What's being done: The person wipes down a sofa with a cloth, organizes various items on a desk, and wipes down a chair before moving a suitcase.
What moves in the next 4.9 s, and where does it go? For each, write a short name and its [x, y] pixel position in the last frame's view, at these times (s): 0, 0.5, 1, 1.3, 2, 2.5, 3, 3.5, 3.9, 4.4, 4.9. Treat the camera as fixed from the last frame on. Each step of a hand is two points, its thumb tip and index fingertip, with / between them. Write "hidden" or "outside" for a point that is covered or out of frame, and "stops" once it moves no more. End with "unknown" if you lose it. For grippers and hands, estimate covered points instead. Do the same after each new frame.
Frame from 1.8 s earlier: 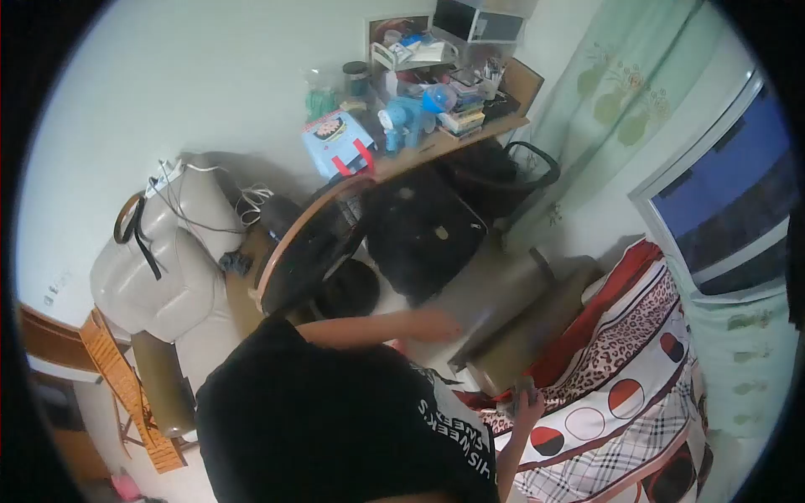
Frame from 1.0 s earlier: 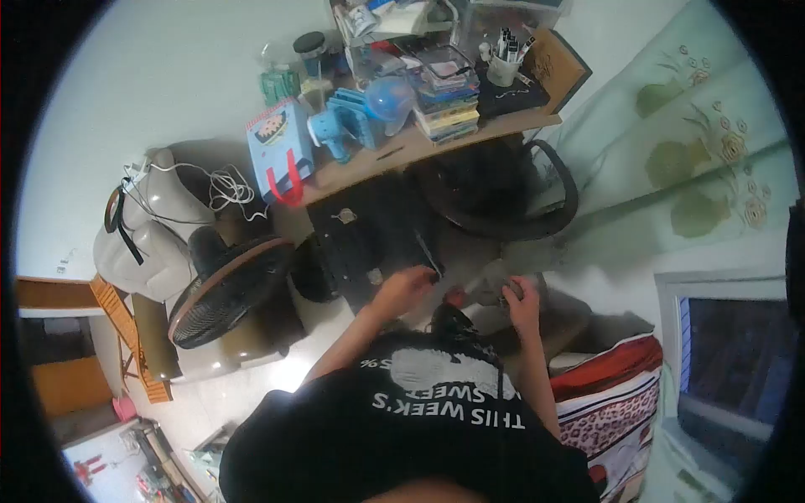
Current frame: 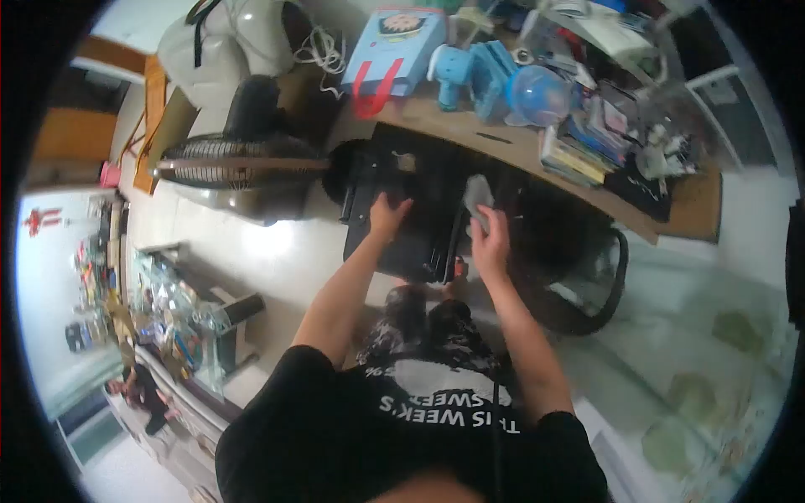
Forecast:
grey cloth: [478, 199] [402, 216] [365, 306] [461, 281] [504, 137] hidden hidden hidden hidden hidden hidden
black suitcase: [409, 207] [380, 252] [330, 287] [320, 287] [224, 200] stops
light blue bag with red handles: [392, 53] [392, 53] [392, 53] [392, 53] [392, 53] [395, 36] [382, 26] [332, 49] [339, 53] [341, 70] [327, 64]
red packet: hidden hidden hidden hidden hidden [417, 22] [417, 22] [417, 22] [417, 22] [417, 22] [426, 65]
left hand: [412, 201]/[386, 195] [372, 257]/[357, 244] [313, 306]/[303, 290] [301, 308]/[286, 293] [385, 211]/[372, 188] [381, 52]/[381, 50] outside [313, 20]/[303, 12] [280, 30]/[269, 27] [282, 73]/[279, 70] [283, 71]/[276, 69]
right hand: [477, 221]/[483, 208] [408, 220]/[405, 212] [373, 301]/[368, 289] [461, 282]/[464, 265] [503, 142]/[517, 126] [452, 141]/[450, 140] [398, 9]/outside [329, 18]/[334, 18] [302, 60]/[298, 53] outside [430, 62]/[436, 52]

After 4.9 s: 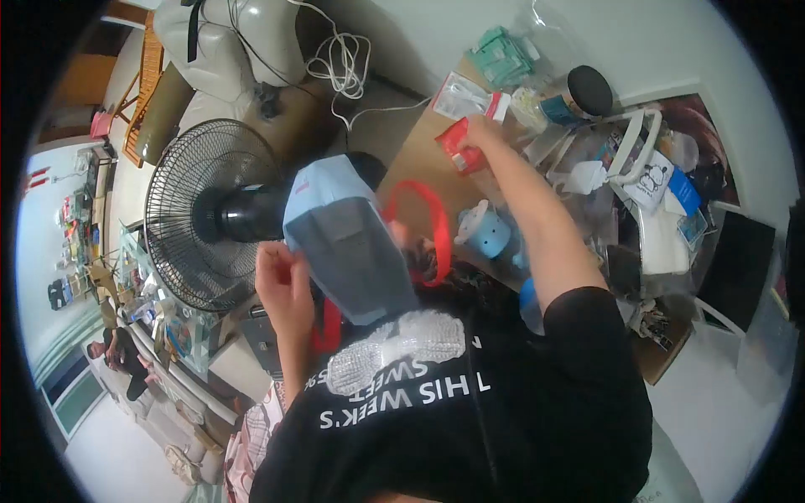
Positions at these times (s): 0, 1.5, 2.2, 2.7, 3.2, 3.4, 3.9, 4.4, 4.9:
light blue bag with red handles: [350, 241] [380, 166] [417, 162] [401, 140] [441, 169] [453, 139] [446, 139] stops
red packet: [459, 143] [430, 172] stops
clear plastic wrapper: hidden [526, 168] [499, 241] hidden hidden hidden hidden hidden hidden
teal picture cards: [696, 232] [696, 232] [696, 232] [696, 232] [696, 232] [696, 232] [696, 232] [696, 232] [715, 229]
left hand: [297, 254]/[290, 259] [347, 187]/[343, 168] [372, 172]/[360, 119] [372, 164]/[369, 112] [414, 145]/[435, 94] [415, 127]/[430, 89] [404, 163]/[411, 121] [402, 178]/[406, 140] [377, 192]/[376, 161]
right hand: [464, 148]/[475, 131] [540, 158]/[541, 150] [554, 237]/[622, 196] [433, 212]/[459, 188] [523, 322]/[584, 305] [525, 311]/[587, 303] [573, 338]/[613, 334] [695, 267]/[708, 269] [714, 230]/[727, 235]

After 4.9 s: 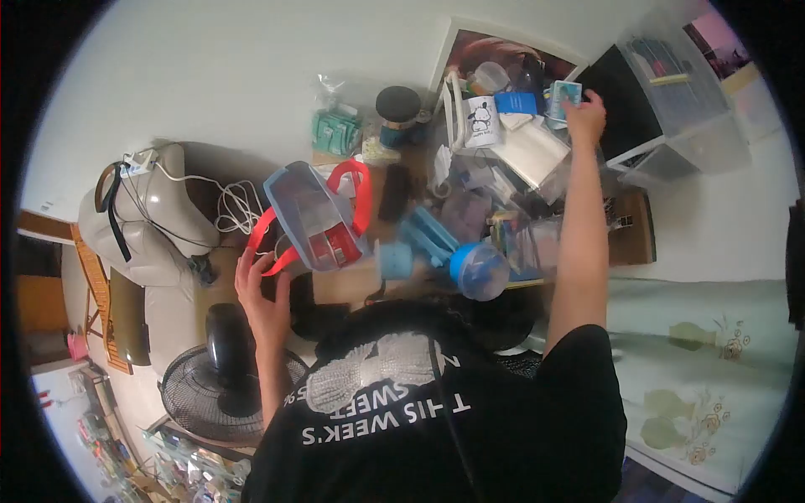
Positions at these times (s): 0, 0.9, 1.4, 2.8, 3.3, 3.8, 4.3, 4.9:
light blue bag with red handles: [313, 216] [313, 216] [313, 216] [294, 212] [323, 211] [314, 213] stops
teal picture cards: [565, 101] [541, 93] [497, 121] [293, 203] hidden hidden hidden hidden
blue and white packet: [514, 108] [518, 86] hidden hidden hidden hidden hidden hidden
small white box with cartoon face: hidden hidden hidden hidden [505, 108] [520, 106] [488, 139] [405, 192]
left hand: [285, 278]/[271, 257] [299, 262]/[287, 242] [315, 254]/[303, 233] [304, 242]/[292, 219] [307, 240]/[299, 213] [302, 243]/[290, 219] [344, 223]/[336, 197] [379, 188]/[422, 181]
right hand: [562, 102]/[578, 93] [538, 93]/[542, 82] [494, 123]/[509, 111] [312, 214]/[300, 179] [418, 143]/[424, 123] [524, 125]/[531, 98] [508, 152]/[507, 113] [441, 158]/[425, 149]

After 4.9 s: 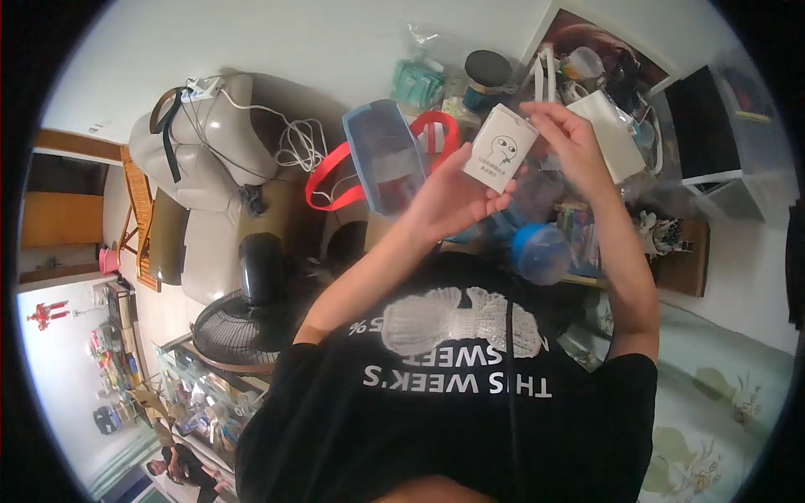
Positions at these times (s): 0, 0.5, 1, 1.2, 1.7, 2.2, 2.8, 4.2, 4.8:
light blue bag with red handles: [385, 157] [385, 157] [385, 157] [385, 157] [385, 157] [381, 152] [387, 159] [396, 155] [402, 149]
small white box with cartoon face: [499, 148] [494, 154] [485, 165] [484, 168] [465, 185] [412, 148] hidden hidden hidden
left hand: [467, 141]/[512, 145] [466, 148]/[509, 149] [455, 157]/[501, 152] [456, 157]/[499, 153] [443, 173]/[480, 170] [373, 177]/[365, 156] [376, 190]/[368, 171] [366, 182]/[372, 149] [376, 164]/[374, 136]
right hand: [535, 126]/[520, 113] [523, 122]/[516, 130] [516, 140]/[506, 148] [513, 154]/[506, 146] [495, 181]/[490, 156] [406, 163]/[410, 143] [602, 182]/[616, 173] [458, 140]/[467, 133] [620, 126]/[656, 128]

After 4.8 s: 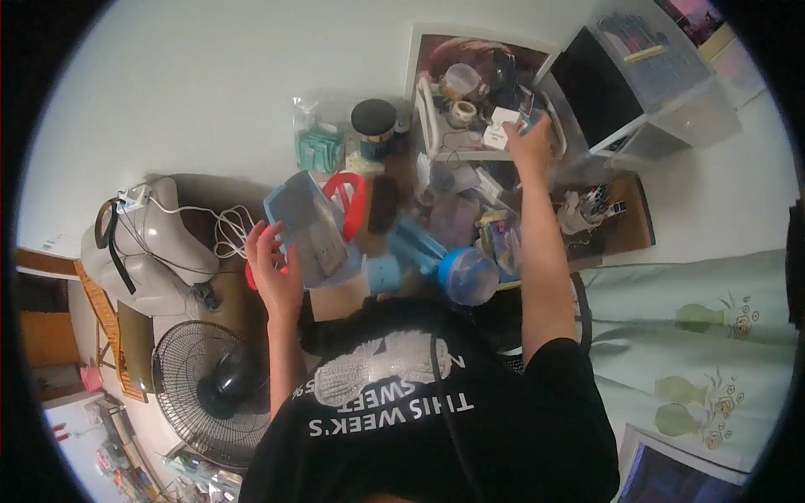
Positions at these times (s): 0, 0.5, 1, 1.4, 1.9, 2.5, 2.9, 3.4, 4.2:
small white box with cartoon face: [503, 128] [537, 123] [401, 194] [313, 240] [286, 247] [285, 240] [264, 243] [264, 233] [326, 222]
clear plastic cup: hidden hidden [543, 126] [543, 126] [552, 122] [484, 129] [304, 237] [320, 243] [539, 125]
left hand: [288, 248]/[277, 225] [289, 267]/[279, 247] [351, 239]/[343, 213] [319, 250]/[313, 232] [287, 254]/[284, 237] [291, 256]/[276, 235] [278, 261]/[256, 249] [281, 250]/[257, 236] [334, 240]/[308, 215]
right hand: [508, 126]/[545, 113] [542, 119]/[564, 115] [418, 184]/[414, 157] [440, 171]/[451, 142] [536, 125]/[554, 113] [503, 142]/[502, 103] [329, 250]/[313, 203] [331, 261]/[318, 218] [535, 134]/[560, 113]

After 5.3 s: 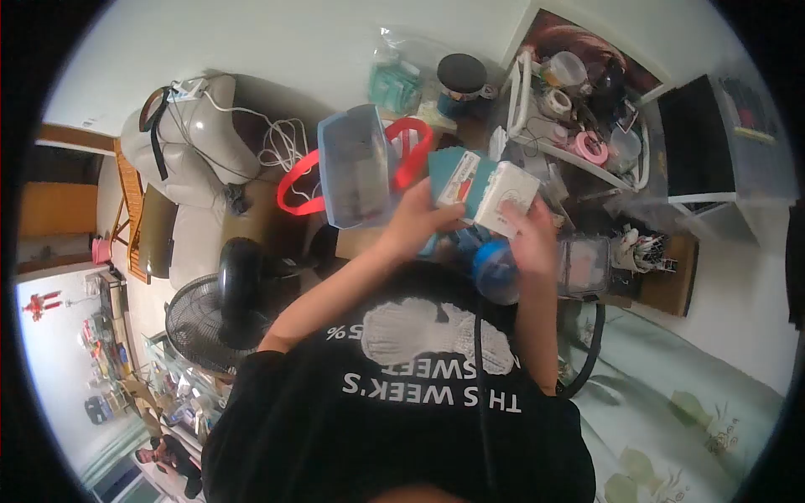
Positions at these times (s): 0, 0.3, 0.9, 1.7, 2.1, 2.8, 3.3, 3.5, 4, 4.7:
small white box with cartoon face: [507, 199] [504, 198] [540, 196] [478, 201] [476, 201] [532, 203] [449, 188] [443, 192] [584, 138] [565, 124]
teal packets with white lettering: [460, 180] [454, 175] [444, 189] [440, 168] [437, 167] [449, 187] [445, 157] [444, 158] hidden hidden
left hand: [462, 209]/[460, 183] [455, 205]/[451, 178] [429, 206]/[434, 175] [416, 152]/[437, 139] [428, 171]/[441, 141] [433, 179]/[444, 154] [445, 188]/[453, 169] [443, 190]/[430, 148] [424, 187]/[413, 149] [393, 228]/[398, 220]
right hand: [503, 206]/[504, 186] [503, 203]/[503, 183] [555, 197]/[545, 180] [480, 192]/[477, 173] [488, 191]/[475, 175] [543, 190]/[506, 185] [466, 197]/[475, 178] [459, 198]/[482, 169] [583, 135]/[589, 126] [494, 243]/[503, 213]

